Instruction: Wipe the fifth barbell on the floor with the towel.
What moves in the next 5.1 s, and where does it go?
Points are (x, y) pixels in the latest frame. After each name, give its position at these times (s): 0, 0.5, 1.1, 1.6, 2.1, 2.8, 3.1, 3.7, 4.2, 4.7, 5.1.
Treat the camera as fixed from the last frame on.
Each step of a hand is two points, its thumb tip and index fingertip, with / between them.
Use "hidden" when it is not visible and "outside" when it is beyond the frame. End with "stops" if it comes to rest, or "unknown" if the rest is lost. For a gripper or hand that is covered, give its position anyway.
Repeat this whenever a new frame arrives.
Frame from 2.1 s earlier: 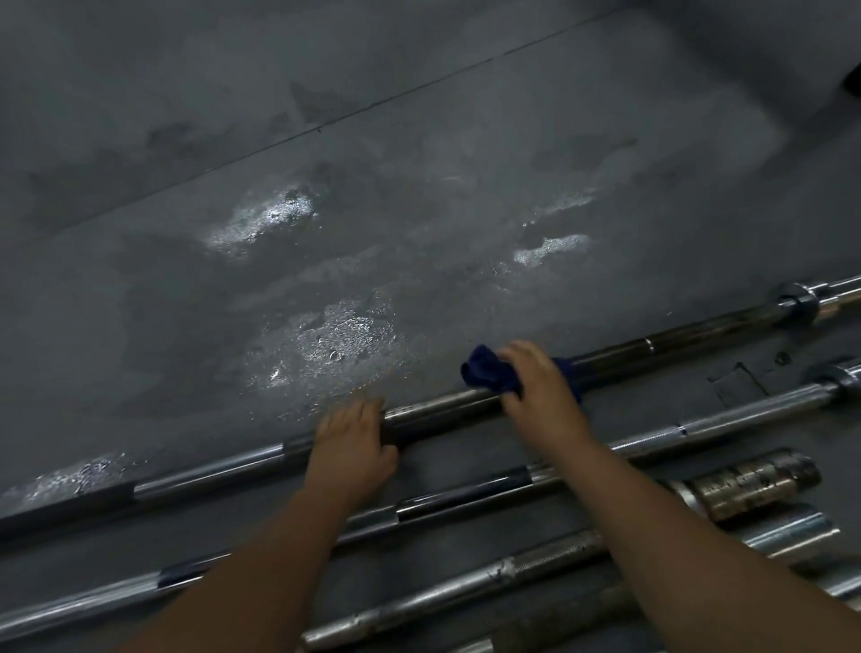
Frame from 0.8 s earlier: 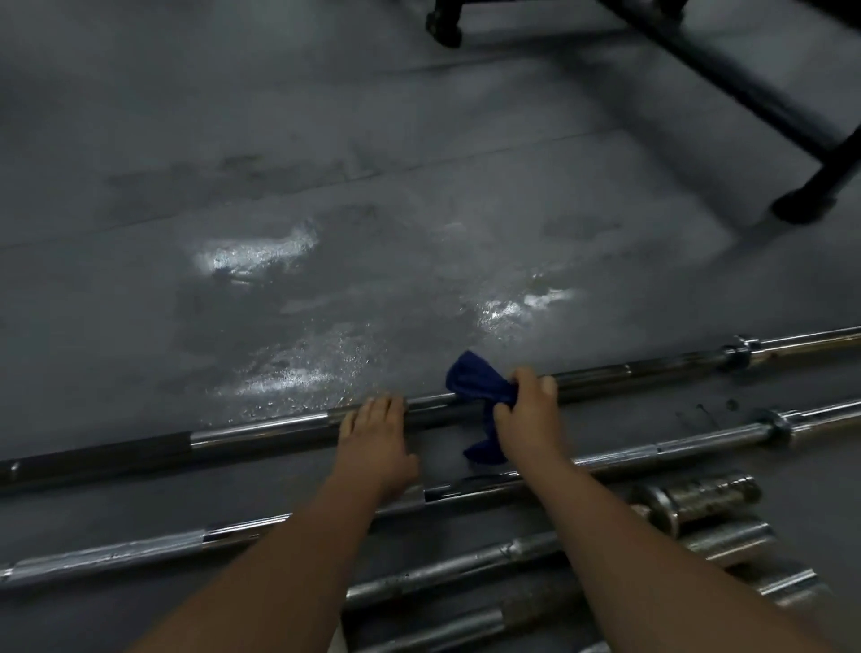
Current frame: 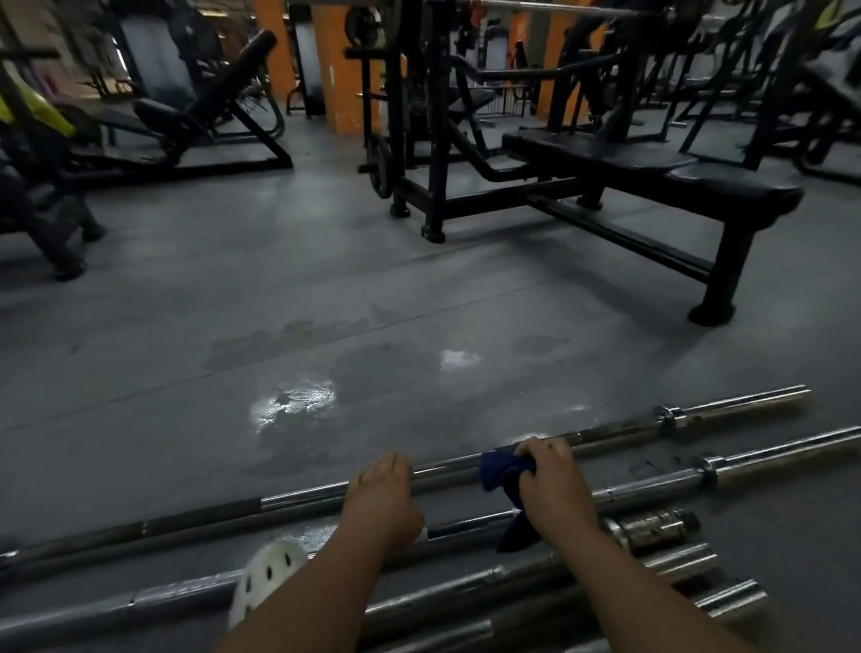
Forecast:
blue towel: (506, 482) (479, 456) (425, 455) (410, 427) (409, 427) (497, 466) (463, 473) (435, 480) (431, 471) (428, 447) (408, 473)
long steel barbell with dark grips: (383, 482) (383, 482) (390, 471) (391, 444) (392, 440) (384, 486) stops
left hand: (413, 506)/(407, 459) (415, 484)/(411, 456) (415, 474)/(401, 444) (401, 451)/(390, 423) (399, 448)/(394, 429) (395, 501)/(399, 482) (402, 487)/(405, 482) (394, 503)/(407, 483) (361, 497)/(367, 463) (333, 513)/(340, 470) (332, 507)/(341, 463)
right hand: (529, 470)/(515, 457) (497, 448)/(489, 439) (434, 469)/(432, 450) (415, 437)/(413, 422) (414, 442)/(416, 425) (493, 455)/(499, 461) (448, 484)/(444, 467) (452, 487)/(443, 462) (433, 486)/(433, 461) (427, 450)/(430, 426) (410, 476)/(406, 452)

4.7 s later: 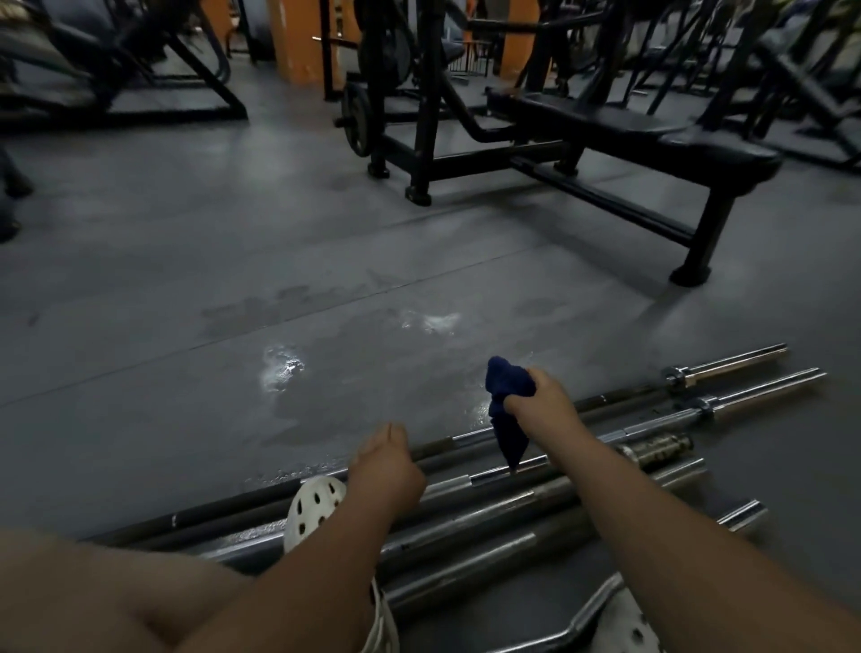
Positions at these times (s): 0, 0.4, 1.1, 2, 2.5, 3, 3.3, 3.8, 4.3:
blue towel: (507, 401) (479, 429) (400, 440) (375, 421) (349, 425) (339, 423) (319, 433) (358, 445) (411, 441)
long steel barbell with dark grips: (428, 450) (428, 450) (429, 446) (415, 427) (411, 423) (409, 416) (406, 417) (420, 436) (425, 447)
left hand: (410, 472)/(405, 431) (404, 467)/(402, 424) (374, 477)/(354, 449) (359, 456)/(354, 432) (303, 467)/(286, 444) (295, 464)/(291, 437) (291, 468)/(292, 440) (288, 494)/(293, 468) (294, 506)/(300, 476)
right hand: (507, 405)/(506, 381) (481, 432)/(474, 409) (386, 459)/(383, 451) (378, 437)/(372, 433) (353, 449)/(343, 434) (358, 441)/(351, 429) (335, 453)/(325, 443) (379, 451)/(374, 444) (418, 446)/(414, 442)

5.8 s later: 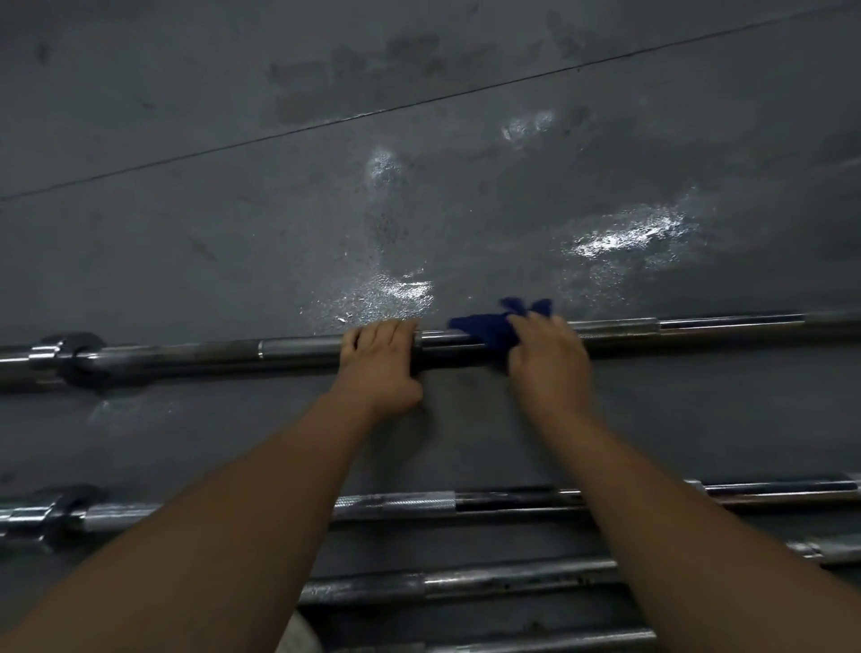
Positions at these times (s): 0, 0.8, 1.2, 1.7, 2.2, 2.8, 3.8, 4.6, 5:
blue towel: (500, 327) (443, 402) (506, 426) (613, 366) (537, 345) (492, 365) (477, 565) outside (364, 527)
long steel barbell with dark grips: (612, 334) (627, 406) (638, 427) (635, 375) (610, 333) (615, 360) (636, 431) stops
left hand: (410, 381)/(413, 314) (416, 430)/(410, 393) (419, 415)/(421, 386) (409, 399)/(402, 371) (407, 389)/(403, 325) (407, 407)/(406, 359) (338, 584)/(323, 473) outside (164, 572)/(167, 482)
right hand: (529, 356)/(520, 335) (466, 427)/(451, 410) (475, 428)/(475, 438) (634, 382)/(633, 360) (558, 351)/(575, 314) (522, 382)/(527, 350) (512, 555)/(493, 501) outside (408, 518)/(361, 446)

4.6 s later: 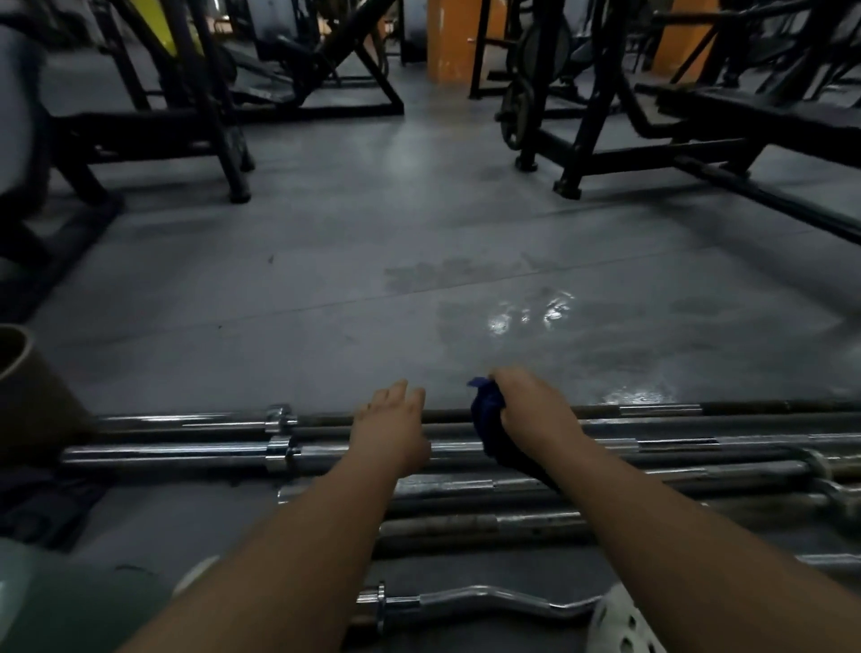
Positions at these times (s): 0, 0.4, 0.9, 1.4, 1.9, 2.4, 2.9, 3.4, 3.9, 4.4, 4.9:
blue towel: (494, 421) (472, 400) (439, 411) (414, 386) (406, 391) (377, 392) (353, 395) (378, 404) (309, 417) (318, 418) (285, 409)
long steel barbell with dark grips: (592, 412) (592, 412) (577, 404) (568, 383) (556, 384) (519, 392) (480, 401) (494, 411) (458, 422) (443, 426) (424, 424)
left hand: (421, 438)/(419, 386) (377, 433)/(376, 401) (385, 423)/(382, 406) (380, 397)/(384, 379) (344, 412)/(363, 388) (321, 402)/(333, 385) (297, 408)/(300, 392) (296, 396)/(302, 393) (278, 400)/(288, 398) (273, 398)/(285, 397) (263, 408)/(270, 392)
right hand: (505, 400)/(493, 389) (491, 390)/(471, 367) (394, 409)/(396, 407) (405, 389)/(407, 383) (406, 396)/(408, 384) (376, 396)/(380, 386) (351, 394)/(360, 388) (379, 399)/(388, 401) (292, 421)/(305, 415) (290, 413)/(295, 419) (252, 427)/(254, 423)

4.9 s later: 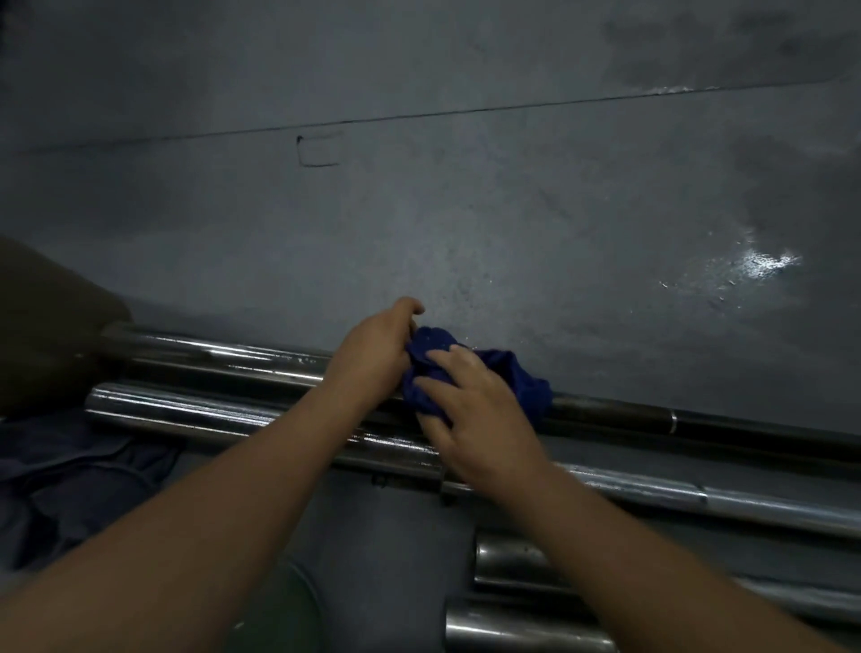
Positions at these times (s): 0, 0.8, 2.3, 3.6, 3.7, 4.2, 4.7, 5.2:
blue towel: (471, 377) (449, 354) (451, 333) (658, 376) (567, 370) (607, 412) (755, 442) outside
long steel barbell with dark grips: (727, 431) (717, 412) (721, 387) (829, 423) (858, 432) outside outside outside
left hand: (415, 344)/(420, 308) (415, 316)/(418, 298) (412, 289)/(400, 299) (499, 310)/(484, 319) (516, 315)/(495, 325) (602, 413)/(581, 389) (735, 472)/(700, 393) outside/(833, 434)
right hand: (416, 414)/(412, 392) (432, 345)/(435, 338) (439, 356)/(445, 307) (680, 382)/(668, 370) (589, 399)/(575, 370) (631, 444)/(616, 405) (799, 471)/(768, 420) outside

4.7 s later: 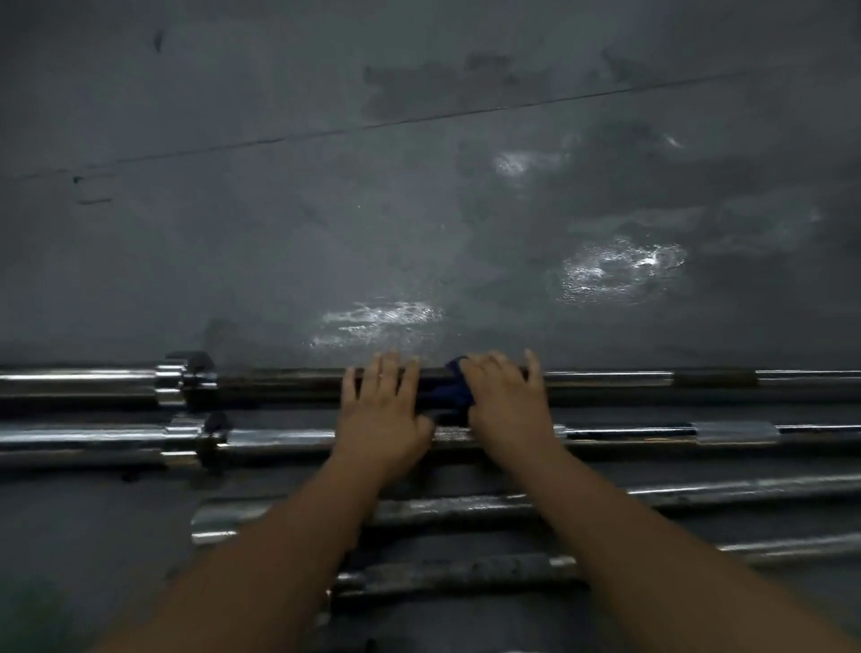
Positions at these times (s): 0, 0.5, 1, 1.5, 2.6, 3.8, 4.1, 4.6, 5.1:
blue towel: (453, 386) (521, 393) (822, 563) outside (575, 380) (727, 349) (833, 319) (790, 317) (860, 383)
long steel barbell with dark grips: (713, 380) (716, 380) (716, 380) (716, 380) (716, 376) (680, 354) (675, 323) (695, 330) (765, 386)
left hand: (425, 412)/(411, 354) (500, 423)/(477, 366) (818, 637)/(762, 497) outside/(762, 581) (533, 416)/(508, 357) (699, 364)/(664, 342) (712, 342)/(676, 303) (740, 366)/(701, 306) (816, 430)/(773, 356)
right hand: (482, 403)/(465, 367) (547, 407)/(530, 391) (851, 621)/(842, 523) outside (586, 391)/(569, 358) (750, 366)/(731, 339) (849, 324)/(832, 310) (792, 337)/(777, 318) outside

